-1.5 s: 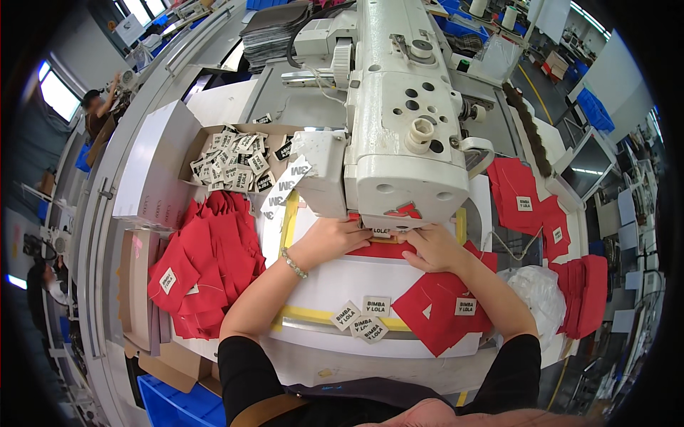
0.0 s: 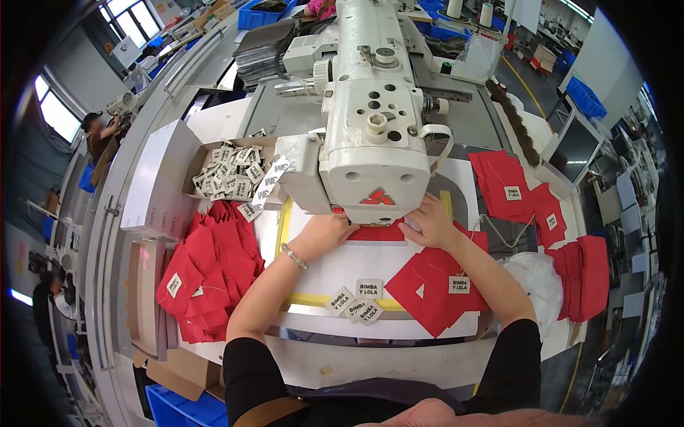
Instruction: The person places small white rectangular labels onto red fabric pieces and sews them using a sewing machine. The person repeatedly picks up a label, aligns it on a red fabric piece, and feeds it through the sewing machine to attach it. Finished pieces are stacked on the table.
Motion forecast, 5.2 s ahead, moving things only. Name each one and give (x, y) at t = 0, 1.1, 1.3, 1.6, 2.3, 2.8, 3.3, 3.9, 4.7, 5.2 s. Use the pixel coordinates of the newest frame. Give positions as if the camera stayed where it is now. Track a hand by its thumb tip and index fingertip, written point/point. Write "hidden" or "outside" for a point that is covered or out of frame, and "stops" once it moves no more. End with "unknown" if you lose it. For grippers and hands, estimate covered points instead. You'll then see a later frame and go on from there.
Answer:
red fabric piece with white label: (377, 232) (385, 236) (384, 236) (385, 236) (386, 234) (383, 240) (381, 259) (381, 259) (325, 285) (308, 288)
black thread snips: hidden hidden hidden hidden (476, 263) (476, 263) (476, 263) (473, 252) (370, 266) (390, 253)
left hand: (352, 231)/(357, 225) (361, 246)/(344, 222) (351, 250)/(342, 221) (348, 251)/(350, 233) (369, 256)/(363, 244) (353, 273)/(355, 267) (338, 293)/(349, 278) (337, 288)/(351, 281) (320, 332)/(330, 323) (287, 330)/(292, 324)
right hand: (401, 226)/(403, 218) (421, 244)/(423, 239) (422, 249)/(420, 242) (426, 247)/(421, 244) (417, 245)/(419, 244) (424, 269)/(418, 263) (476, 263)/(480, 245) (471, 249)/(475, 233) (388, 259)/(373, 244) (410, 253)/(403, 233)

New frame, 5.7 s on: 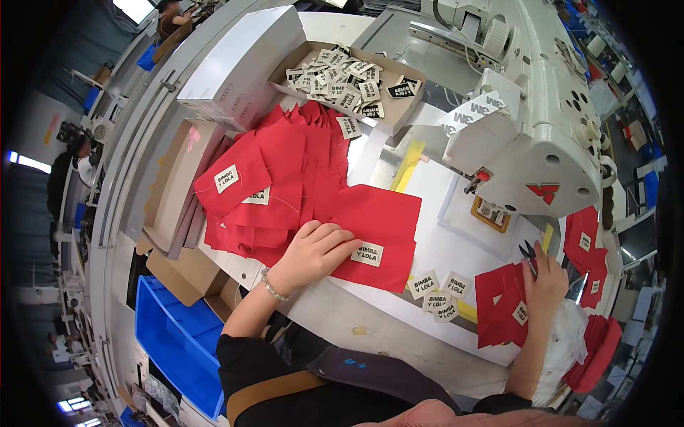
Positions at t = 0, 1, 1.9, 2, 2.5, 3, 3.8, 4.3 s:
black thread snips: (531, 258) (523, 272) stops
left hand: (346, 253)/(358, 243) (371, 276)/(375, 268) (366, 279)/(373, 270) (367, 278)/(373, 270) (360, 266)/(374, 255) stops
right hand: (528, 263)/(539, 242) (414, 270)/(396, 255) (412, 269)/(392, 258) (411, 269)/(392, 258) (405, 267)/(393, 258) stops

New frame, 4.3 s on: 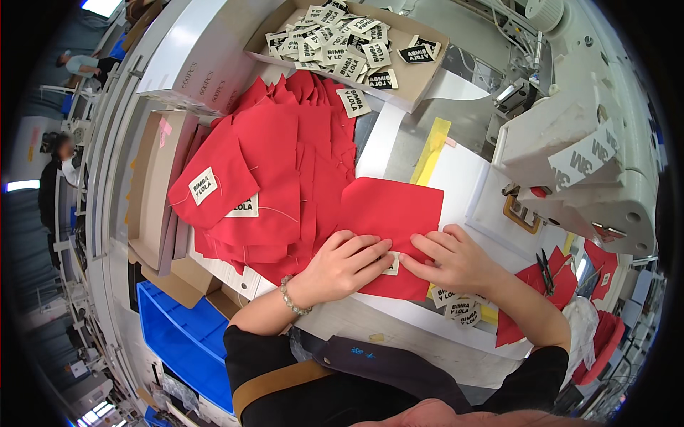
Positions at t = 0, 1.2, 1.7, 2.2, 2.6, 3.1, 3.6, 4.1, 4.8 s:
left hand: (374, 267)/(389, 255) (377, 264)/(390, 254) (378, 261)/(390, 252) (373, 260)/(396, 252) (374, 259)/(394, 253) (375, 259)/(394, 253) (374, 259)/(392, 252) (371, 254)/(379, 235) (405, 274)/(423, 269)

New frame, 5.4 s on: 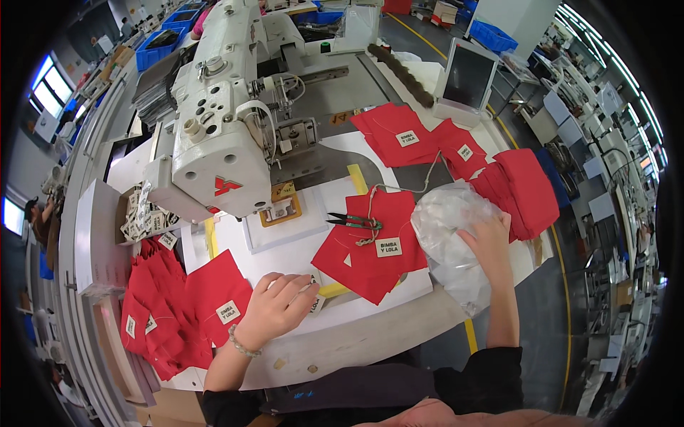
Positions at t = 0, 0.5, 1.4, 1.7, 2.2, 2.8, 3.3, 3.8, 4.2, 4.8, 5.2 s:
red fabric piece with white label: (219, 298) (219, 298) (219, 298) (219, 298) (219, 298) (219, 298) (219, 298) (219, 298) (219, 298) (223, 298) (220, 324)
small translucent white sheet: (476, 226) (463, 219) (344, 308) (317, 272) (299, 233) (289, 222) (286, 219) (287, 215) (287, 210) stops
left hand: (308, 297)/(315, 288) (313, 293)/(321, 284) (338, 310)/(342, 285) (306, 281)/(311, 275) (296, 263)/(300, 232) (294, 262)/(285, 228) (311, 263)/(301, 225) (313, 254)/(301, 213) (309, 253)/(301, 213) (216, 284)/(206, 262) (202, 306)/(201, 298)
right hand: (463, 234)/(468, 217) (450, 231)/(457, 219) (369, 310)/(369, 306) (332, 275)/(329, 270) (315, 238)/(309, 232) (315, 244)/(307, 224) (312, 245)/(308, 224) (311, 246)/(306, 222) (329, 255)/(323, 233) (402, 269)/(398, 258) (452, 243)/(450, 234)

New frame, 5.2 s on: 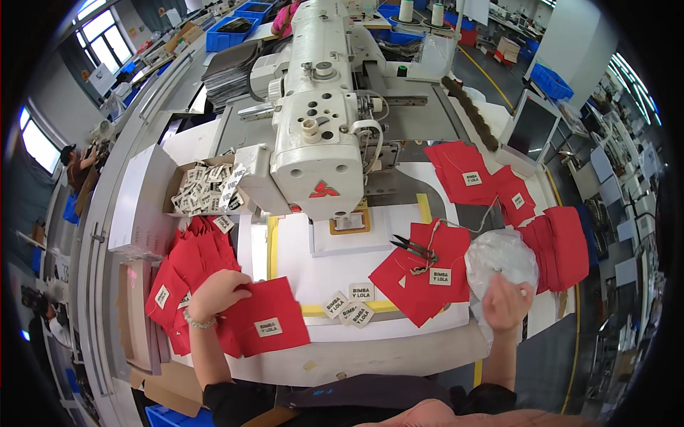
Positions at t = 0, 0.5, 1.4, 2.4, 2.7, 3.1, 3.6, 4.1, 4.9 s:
red fabric piece with white label: (265, 316) (188, 281) stops
plain red fabric piece: (568, 244) (566, 245) (571, 233) (401, 210) (400, 214) (410, 218) (411, 233) (406, 244) (358, 228)
left hand: (246, 294)/(246, 286) (160, 262)/(152, 238) (298, 277)/(307, 260) (379, 250)/(388, 243) (378, 238)/(390, 223) (383, 257)/(394, 246) (368, 266)/(380, 253) (358, 266)/(370, 255) (320, 252)/(328, 237)
right hand: (496, 283)/(497, 275) (569, 262)/(571, 262) (577, 257)/(580, 257) (399, 252)/(407, 234) (415, 253)/(418, 230) (440, 245)/(440, 239) (435, 275)/(434, 268) (424, 291)/(418, 279) (391, 248)/(383, 236)

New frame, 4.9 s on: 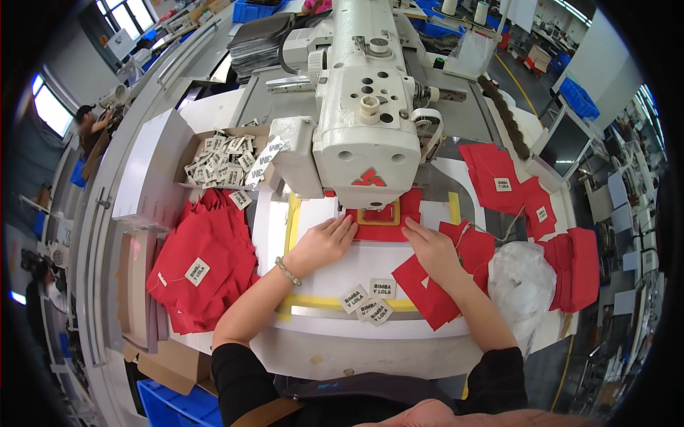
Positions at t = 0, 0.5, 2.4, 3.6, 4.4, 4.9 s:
left hand: (340, 240)/(351, 225) (338, 248)/(349, 236) (341, 250)/(339, 237) (343, 252)/(338, 240) (333, 259)/(332, 239) (226, 295)/(199, 268)
right hand: (415, 244)/(408, 230) (412, 243)/(413, 238) (420, 243)/(414, 239) (417, 242)/(414, 233) (416, 241)/(416, 234) (422, 241)/(422, 233)

